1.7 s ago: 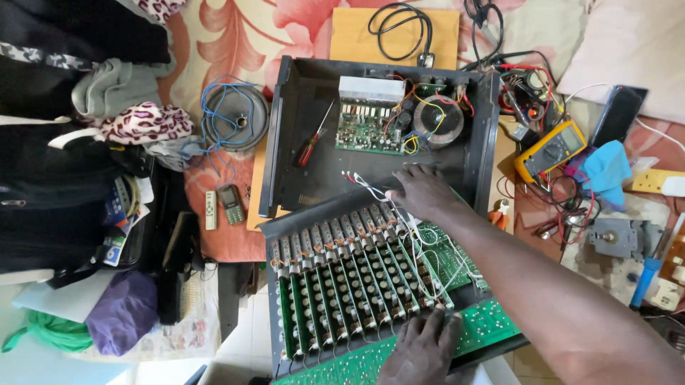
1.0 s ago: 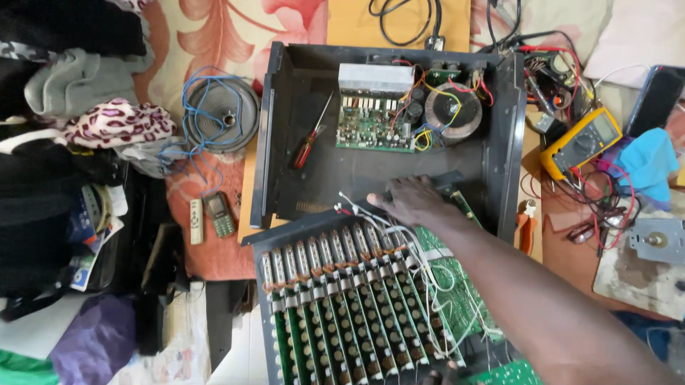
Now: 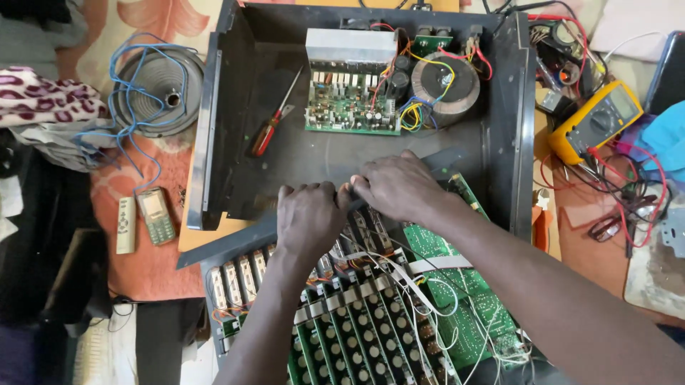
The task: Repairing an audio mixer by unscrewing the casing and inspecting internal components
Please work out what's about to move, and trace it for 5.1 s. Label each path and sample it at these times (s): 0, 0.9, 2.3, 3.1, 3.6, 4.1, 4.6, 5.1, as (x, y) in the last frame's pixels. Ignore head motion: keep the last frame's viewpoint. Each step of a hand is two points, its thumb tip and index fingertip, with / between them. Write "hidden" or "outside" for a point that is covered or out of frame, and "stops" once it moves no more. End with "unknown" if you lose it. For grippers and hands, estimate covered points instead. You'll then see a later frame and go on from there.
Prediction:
mixer top panel with green circuit boards: (369, 315) (372, 326) (386, 375) stops
bundle of white wires and ribbon cables: (405, 278) (405, 278) (396, 288) (407, 319) (378, 346) (404, 382) (444, 381) (351, 325)
left hand: (350, 188)/(333, 206) (347, 195)/(337, 210) (409, 332)/(401, 310) outside/(424, 370) outside/(377, 368) outside outside (269, 334)/(282, 308)
right hand: (353, 178)/(368, 186) (351, 188)/(365, 188) (427, 342)/(433, 328) outside/(450, 356) outside outside outside/(472, 373) (514, 352)/(514, 339)

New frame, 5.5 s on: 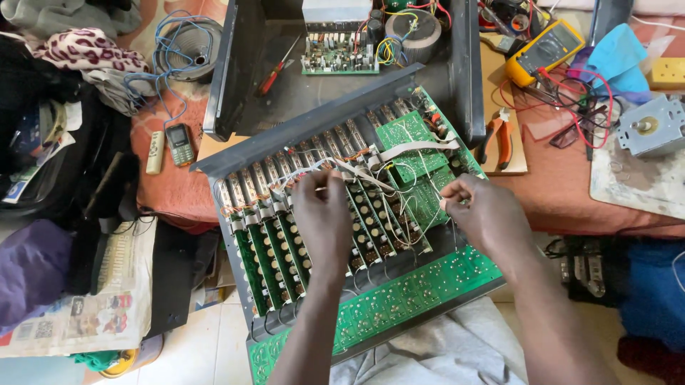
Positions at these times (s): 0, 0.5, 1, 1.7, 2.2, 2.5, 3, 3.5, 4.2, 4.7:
bundle of white wires and ribbon cables: (348, 171) (361, 173) (366, 180) (383, 183) (385, 182) (386, 182) (380, 179) (370, 173) (360, 177) (355, 174)
left hand: (337, 178)/(337, 179) (379, 191)/(376, 188) (386, 187)/(382, 184) (389, 179)/(385, 175) (388, 185)/(385, 178) (382, 189)/(380, 182) (380, 185)/(377, 182) (360, 174)/(360, 165) (390, 207)/(392, 186) (393, 205)/(393, 184)
right hand: (447, 204)/(443, 199) (450, 199)/(448, 196) (444, 199)/(445, 195) (416, 208)/(415, 199) (435, 197)/(436, 191) (441, 196)/(442, 190) (429, 200)/(429, 192) (442, 203)/(440, 197) (459, 177)/(458, 168) (474, 173)/(491, 176)

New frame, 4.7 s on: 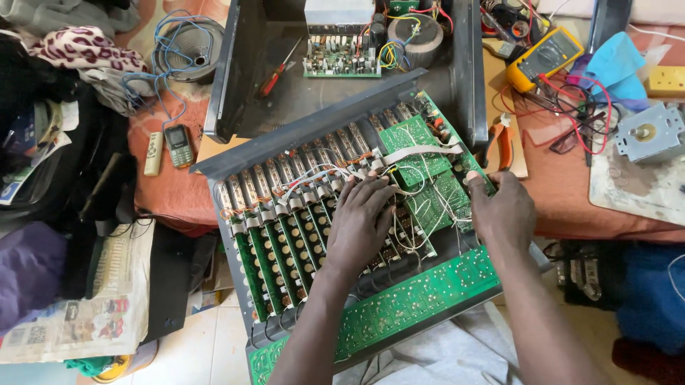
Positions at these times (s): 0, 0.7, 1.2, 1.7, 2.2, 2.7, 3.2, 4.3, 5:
bundle of white wires and ribbon cables: (359, 176) (362, 178) (349, 179) (350, 177) (361, 183) (370, 184) (357, 186) stops
left hand: (396, 208)/(396, 187) (393, 210)/(373, 176) (371, 203)/(368, 195) (387, 209)/(383, 198) (365, 202)/(366, 175) (367, 186)/(369, 177) (358, 198)/(349, 165) (364, 195)/(345, 169) (364, 194)/(346, 169)
right hand: (476, 176)/(492, 179) (466, 187)/(487, 181) (465, 187)/(488, 183) (464, 188)/(487, 183) (464, 188)/(487, 182) (465, 187)/(488, 183) (471, 185)/(472, 161) (390, 180)/(395, 161) (389, 179)/(395, 162)

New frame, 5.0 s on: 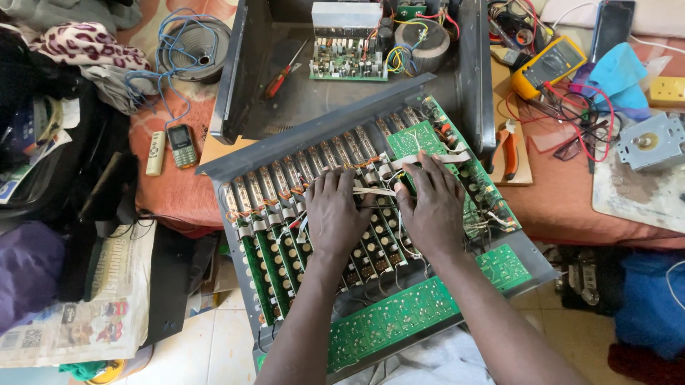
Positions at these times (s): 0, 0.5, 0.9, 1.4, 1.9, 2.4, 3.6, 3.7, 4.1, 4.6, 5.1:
left hand: (371, 199)/(353, 174) (371, 201)/(354, 174) (372, 200)/(355, 174) (371, 199)/(355, 174) (371, 199)/(354, 173) (371, 199)/(355, 173) (357, 209)/(361, 159) (349, 195)/(351, 150) (342, 130)/(324, 116) (331, 121)/(325, 115) (335, 117)/(323, 119)
right hand: (398, 185)/(404, 168) (398, 184)/(404, 167) (399, 185)/(404, 168) (400, 184)/(405, 166) (400, 183)/(405, 165) (401, 182)/(405, 165) (450, 182)/(448, 173) (458, 168)/(462, 160) (452, 196)/(453, 183) (444, 240)/(445, 229) (448, 272)/(452, 261)

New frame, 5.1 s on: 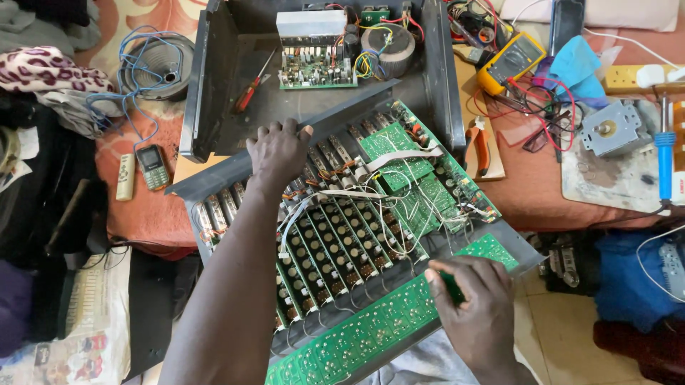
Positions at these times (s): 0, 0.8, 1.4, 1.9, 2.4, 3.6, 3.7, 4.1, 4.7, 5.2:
mixer top panel with green circuit boards: (345, 240) (347, 238) (346, 241) (335, 228) (328, 198) (326, 29) (322, 27) (318, 17) (325, 25) (327, 26)
left hand: (307, 127)/(295, 129) (326, 117)/(299, 135) (338, 113)/(300, 147) (336, 89)/(303, 122) (287, 16)/(257, 67) outside outside outside outside outside
right hand: (429, 274)/(433, 262) (379, 361)/(369, 298) (354, 333)/(353, 315) unknown

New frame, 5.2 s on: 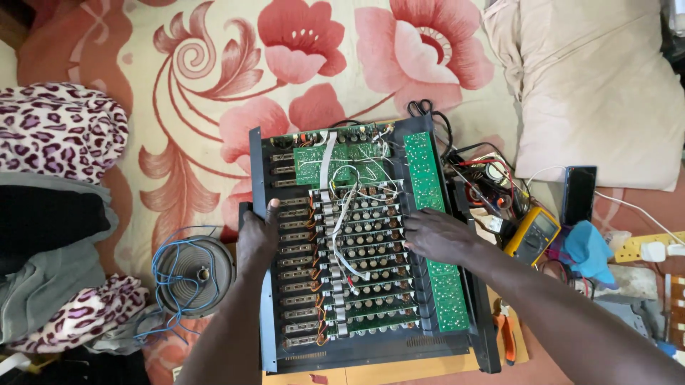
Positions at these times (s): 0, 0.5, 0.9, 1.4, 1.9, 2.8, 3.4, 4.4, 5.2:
mixer top panel with green circuit boards: (356, 237) (355, 237) (356, 237) (334, 133) (330, 95) (314, 73) (318, 85) stops
black mixer base casing with transformer: (375, 349) (375, 349) (375, 349) (375, 349) (375, 349) (375, 349) (375, 349) (348, 248) (351, 262)
left hand: (273, 197)/(261, 220) (275, 199)/(261, 219) (273, 197)/(261, 223) (244, 101)/(255, 117) (268, 119)/(256, 122) (252, 108)/(242, 107) (263, 120)/(252, 119) (322, 180)/(313, 184) (317, 195)/(311, 200)
right hand: (407, 246)/(412, 243) (444, 249)/(461, 239) (440, 248)/(453, 275) (405, 144)/(418, 164) (397, 102)/(404, 126) (369, 86)/(390, 96) (364, 96)/(387, 102) (346, 175)/(355, 178) (346, 188)/(356, 191)

